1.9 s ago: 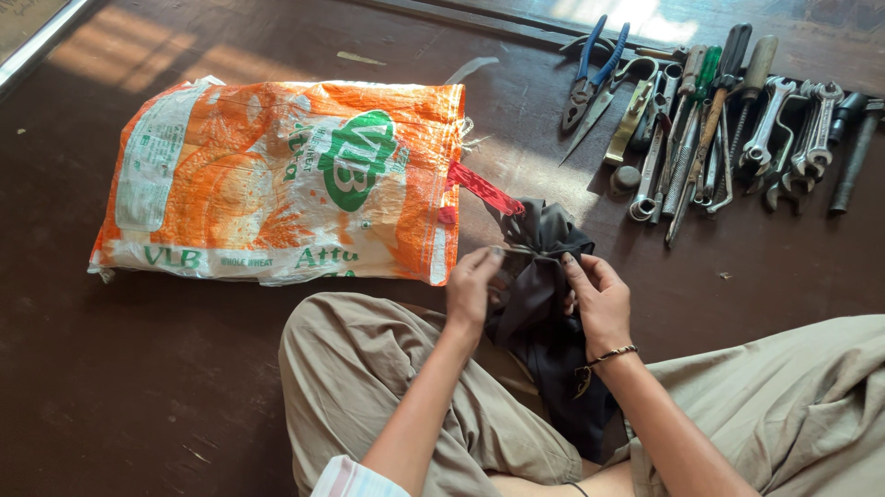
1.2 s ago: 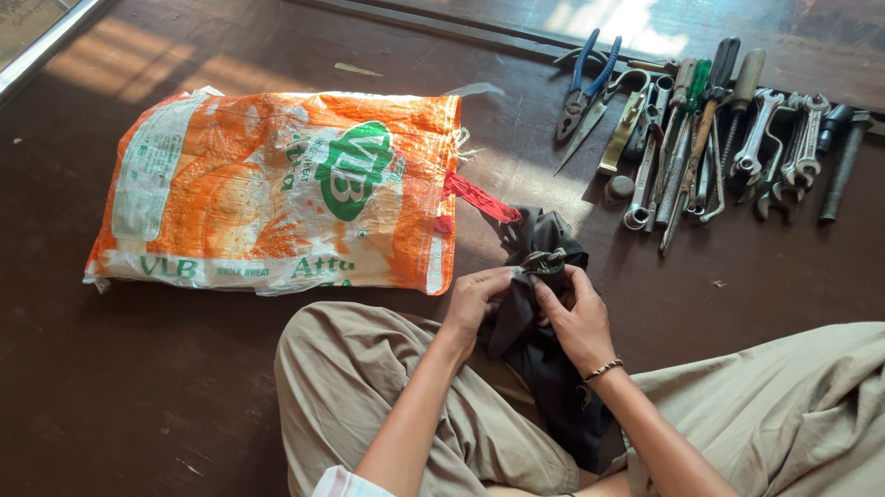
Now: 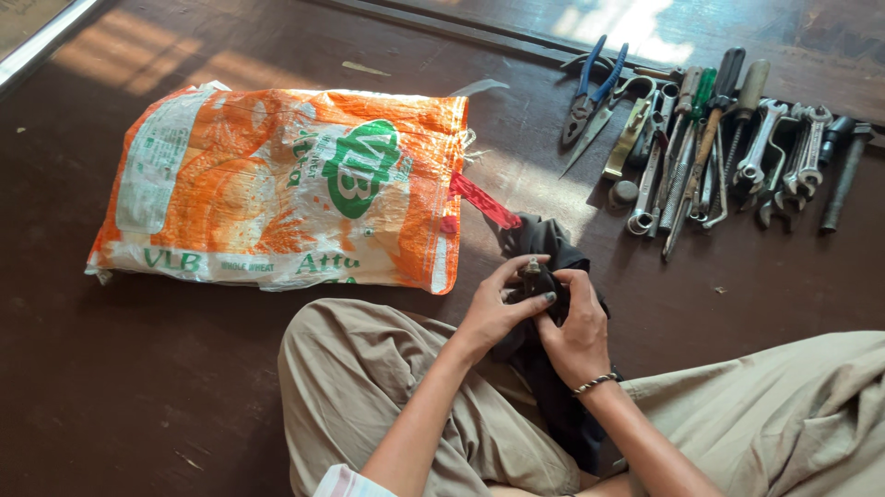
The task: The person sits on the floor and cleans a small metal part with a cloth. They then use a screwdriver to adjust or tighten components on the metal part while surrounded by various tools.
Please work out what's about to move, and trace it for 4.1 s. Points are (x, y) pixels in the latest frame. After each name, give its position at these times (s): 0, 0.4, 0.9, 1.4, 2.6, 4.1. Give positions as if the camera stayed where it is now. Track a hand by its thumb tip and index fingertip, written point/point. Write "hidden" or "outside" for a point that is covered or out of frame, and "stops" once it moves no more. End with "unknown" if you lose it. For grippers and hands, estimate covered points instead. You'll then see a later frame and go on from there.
small metal part: (534, 273) (541, 271) (599, 254) (577, 287) (566, 282) (549, 291)
left hand: (547, 301)/(543, 259) (547, 295)/(534, 235) (528, 275)/(518, 263) (510, 279)/(529, 269) (481, 276)/(483, 271) (532, 292)/(532, 277)
right hand: (540, 302)/(560, 274) (553, 289)/(571, 259) (620, 260)/(628, 253) (610, 300)/(602, 296) (601, 292)/(594, 284) (580, 299)/(574, 286)

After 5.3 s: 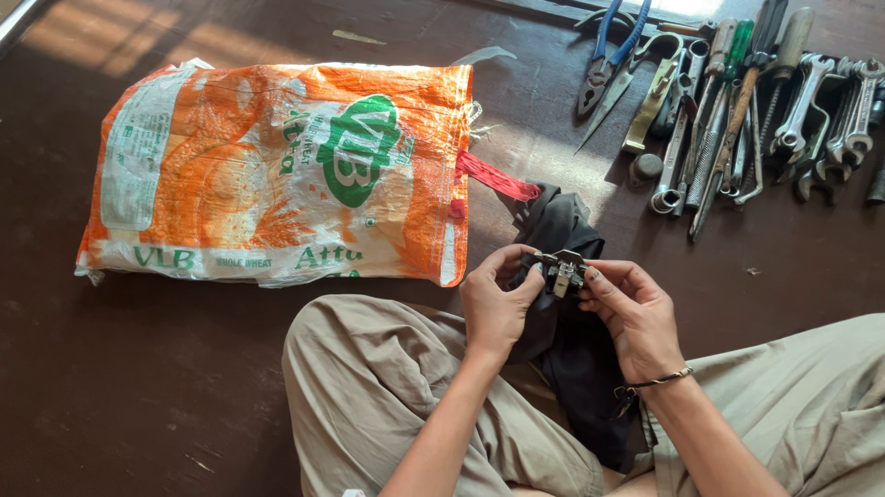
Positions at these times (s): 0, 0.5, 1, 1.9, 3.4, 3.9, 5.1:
small metal part: (560, 269) (555, 273) (572, 259) (538, 245) (539, 262) (536, 241) (490, 218)
black cloth: (573, 331) (568, 333) (568, 326) (557, 321) (570, 327) (556, 332) (568, 320)
left hand: (539, 268)/(531, 251) (523, 265)/(523, 258) (532, 252)/(543, 245) (536, 254)/(532, 246) (541, 265)/(528, 259) (517, 241)/(532, 243) (473, 225)/(491, 212)
right hand: (598, 277)/(591, 264) (593, 279)/(583, 270) (612, 275)/(601, 270) (547, 289)/(565, 276) (576, 281)/(574, 255) (536, 298)/(529, 284) (719, 249)/(706, 236)

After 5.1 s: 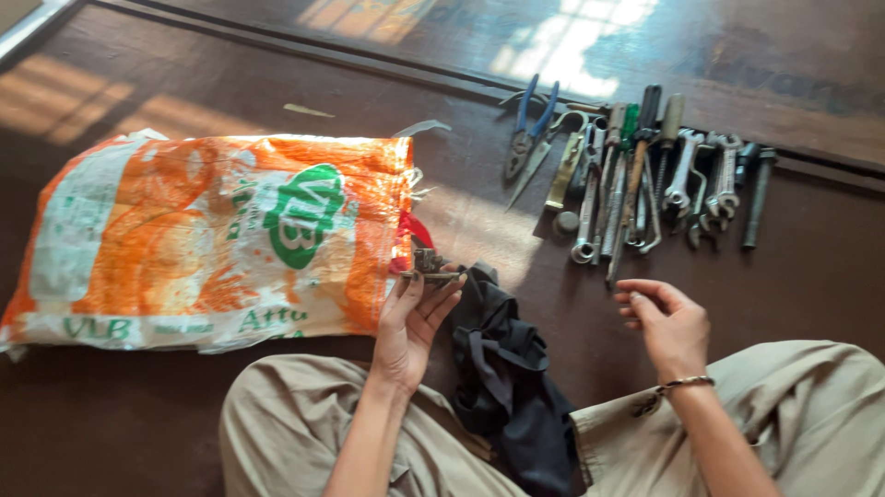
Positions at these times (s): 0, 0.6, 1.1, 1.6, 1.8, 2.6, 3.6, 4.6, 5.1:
small metal part: (430, 268) (438, 266) (450, 253) (456, 270) (452, 273) (466, 282) (509, 297) stops
left hand: (414, 275)/(432, 263) (422, 272)/(436, 259) (440, 259)/(448, 252) (446, 271)/(455, 265) (442, 275)/(452, 271) (457, 282)/(463, 280) (387, 261)/(356, 218) (304, 259)/(287, 207) (273, 269)/(247, 194)
right hand: (636, 297)/(625, 285) (646, 278)/(632, 265) (659, 230)/(651, 222) (641, 242)/(655, 209) (651, 240)/(681, 202) (642, 242)/(649, 208) (507, 310)/(506, 290) (511, 303)/(507, 292) (511, 302)/(508, 294)

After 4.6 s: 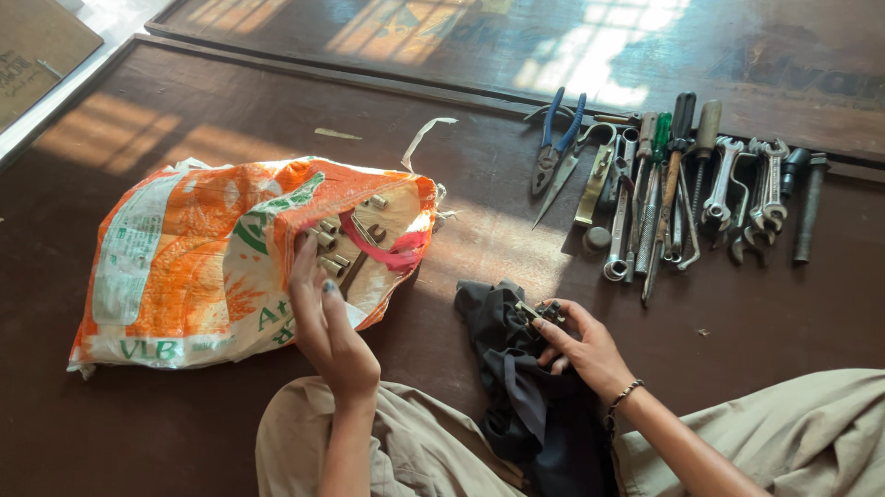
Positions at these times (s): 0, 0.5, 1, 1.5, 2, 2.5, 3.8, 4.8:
small metal part: (541, 313) (541, 312) (540, 311) (536, 310) (522, 323) (520, 321) (519, 319) (593, 268)
orange and white woven sack: (252, 262) (245, 260) (252, 260) (254, 260) (266, 260) (264, 261) (254, 258) (296, 290)
left hand: (327, 292)/(310, 239) (297, 300)/(270, 228) (298, 300)/(264, 228) (264, 294)/(243, 237) (309, 295)/(299, 210) (290, 281)/(269, 193) (244, 301)/(237, 200) (514, 313)/(511, 291)
right hand: (542, 325)/(539, 311) (543, 323)/(539, 313) (542, 320)/(537, 314) (537, 322)/(534, 305) (516, 335)/(516, 311) (518, 336)/(516, 314) (517, 333)/(514, 314) (584, 277)/(591, 255)

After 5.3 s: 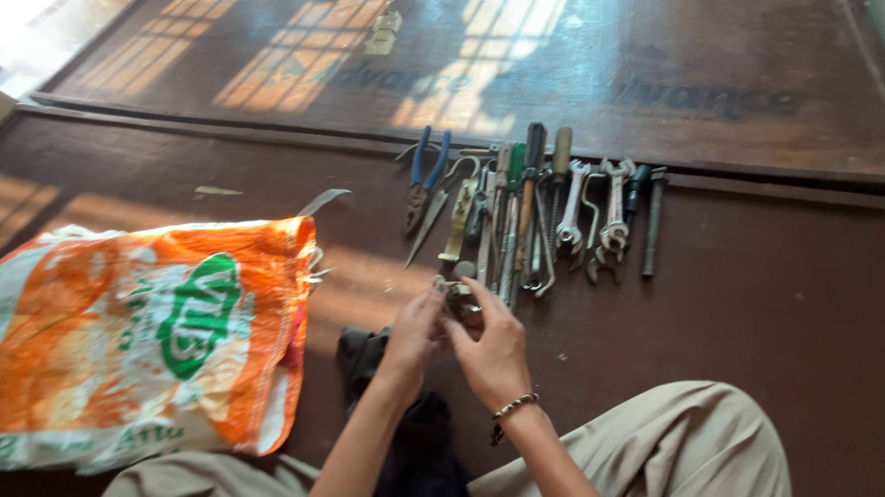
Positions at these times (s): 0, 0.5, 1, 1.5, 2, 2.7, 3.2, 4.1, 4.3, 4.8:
small metal part: (459, 300) (400, 285) (362, 293) (376, 292) stops
left hand: (436, 293)/(458, 297) (380, 277)/(407, 272) (344, 290)/(369, 283) (358, 286)/(380, 283) stops
right hand: (448, 320)/(463, 279) (502, 287)/(506, 257) (570, 280)/(569, 265) (517, 287)/(517, 281) (527, 293)/(533, 282) (539, 279)/(537, 272) (508, 264)/(527, 260) (507, 262)/(513, 263) (522, 253)/(528, 254) (472, 255)/(488, 250)

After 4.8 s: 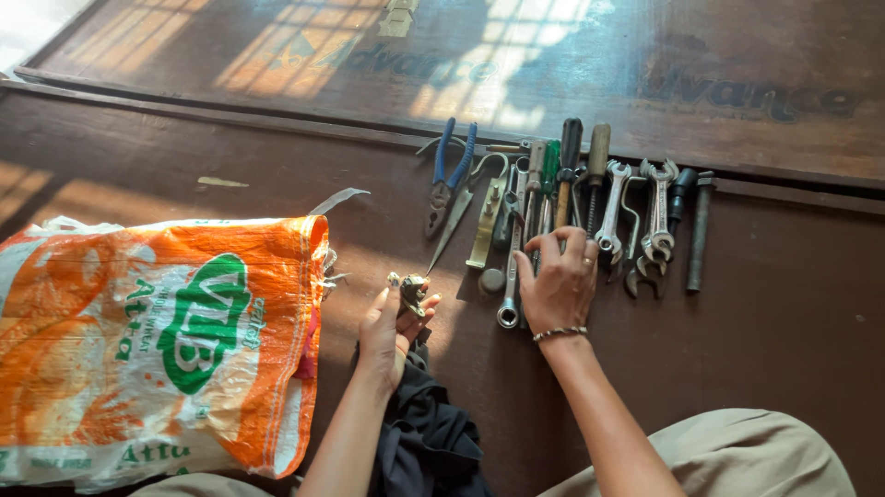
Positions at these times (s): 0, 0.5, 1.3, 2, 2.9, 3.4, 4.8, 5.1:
small metal part: (411, 291) (410, 293) (412, 295) (331, 382) (367, 373) (390, 384) (393, 397) (401, 398)
screwdriver with pale handle: (531, 203) (532, 201) (651, 164) (561, 348) (474, 443) (476, 437) (506, 451) (512, 449)
left hand: (392, 284)/(411, 283) (392, 284)/(413, 285) (393, 288)/(415, 288) (302, 378)/(338, 354) (345, 361)/(370, 358) (371, 354)/(396, 372) (405, 415)/(410, 385) (384, 385)/(414, 384)
right hand: (515, 253)/(533, 249) (523, 246)/(539, 251) (636, 202)/(658, 196) (508, 333)/(516, 311) (382, 421)/(372, 396) (404, 415)/(399, 400) (404, 416)/(411, 412) (407, 417)/(412, 413)

